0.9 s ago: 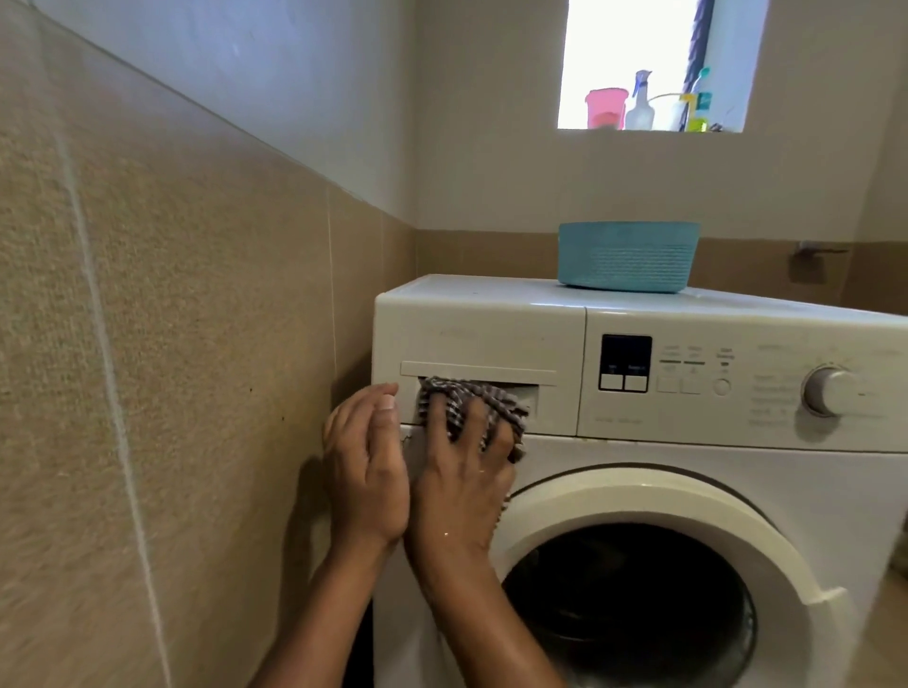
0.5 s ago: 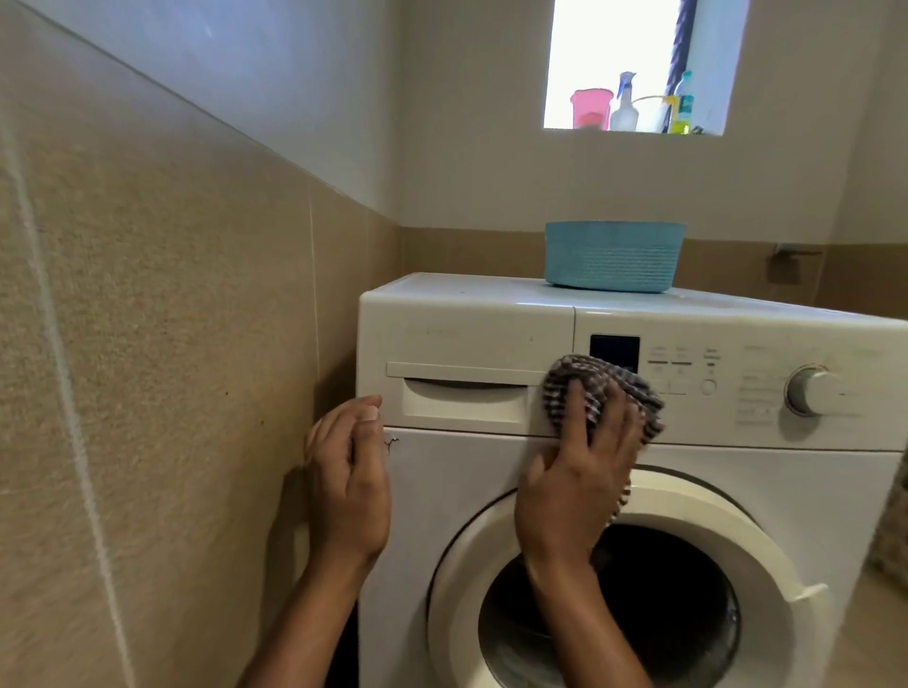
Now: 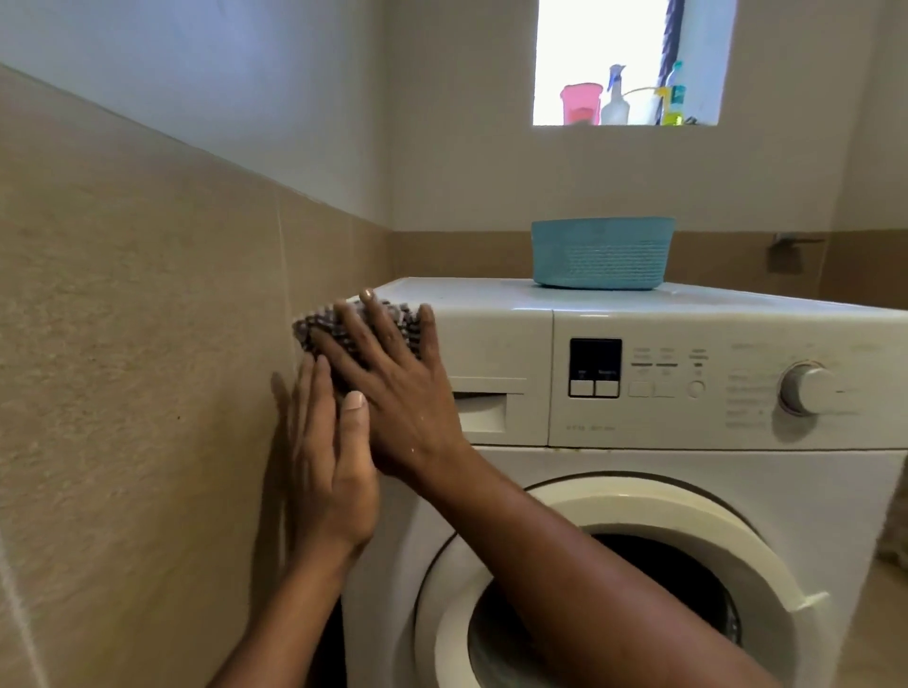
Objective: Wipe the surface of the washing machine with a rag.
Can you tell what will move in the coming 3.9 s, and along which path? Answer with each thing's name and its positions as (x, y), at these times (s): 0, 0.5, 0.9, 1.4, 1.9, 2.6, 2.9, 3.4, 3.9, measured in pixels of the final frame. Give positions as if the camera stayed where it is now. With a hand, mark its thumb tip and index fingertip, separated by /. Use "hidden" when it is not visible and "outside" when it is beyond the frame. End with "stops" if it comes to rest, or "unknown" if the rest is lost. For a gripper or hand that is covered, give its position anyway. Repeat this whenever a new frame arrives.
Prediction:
black-and-white checkered rag: (360, 329) (680, 319) (725, 289) (818, 433) (703, 282) (497, 277) (366, 271) (453, 269) (406, 260)
left hand: (348, 395)/(318, 347) (645, 404)/(623, 338) (771, 372)/(740, 303) (781, 377)/(738, 324) (709, 327)/(696, 286) (485, 220)/(463, 215) (346, 211)/(312, 265) (353, 245)/(329, 273) (389, 235)/(350, 271)
right hand: (341, 387)/(336, 322) (637, 355)/(666, 297) (692, 341)/(705, 278) (777, 441)/(858, 425) (702, 294)/(690, 267) (453, 288)/(466, 263) (332, 278)/(332, 272) (437, 264)/(440, 264) (407, 256)/(377, 259)

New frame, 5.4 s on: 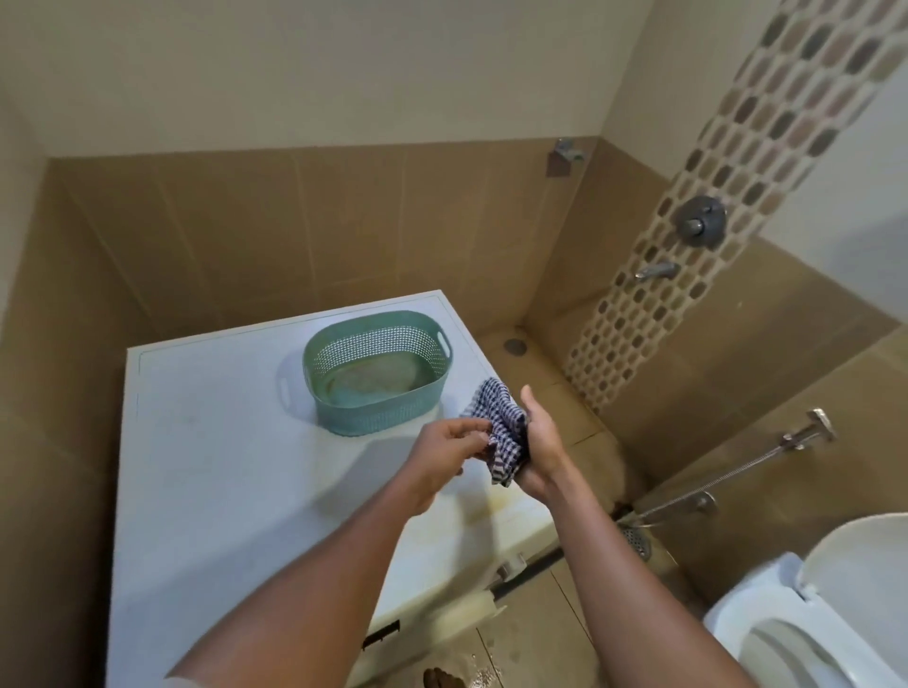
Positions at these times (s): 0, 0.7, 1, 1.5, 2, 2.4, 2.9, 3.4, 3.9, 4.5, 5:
black-and-white checkered rag: (499, 430) (434, 425) (416, 370) (379, 352) (387, 377) (391, 372) (485, 361) (905, 437) outside hidden hidden
teal plastic basket: (377, 373) (377, 373) (377, 373) (377, 373) (377, 373) (383, 366) (483, 354) outside outside outside outside
left hand: (485, 443)/(494, 430) (414, 397)/(397, 399) (396, 343)/(393, 348) (377, 354)/(362, 348) (355, 396)/(357, 383) (315, 376)/(294, 379) (395, 342)/(393, 352) (776, 362)/(760, 375) outside outside outside
right hand: (517, 389)/(472, 409) (448, 392)/(424, 405) (431, 351)/(420, 359) (401, 333)/(402, 326) (419, 356)/(410, 364) (447, 342)/(459, 351) (574, 360)/(572, 369) outside outside outside outside

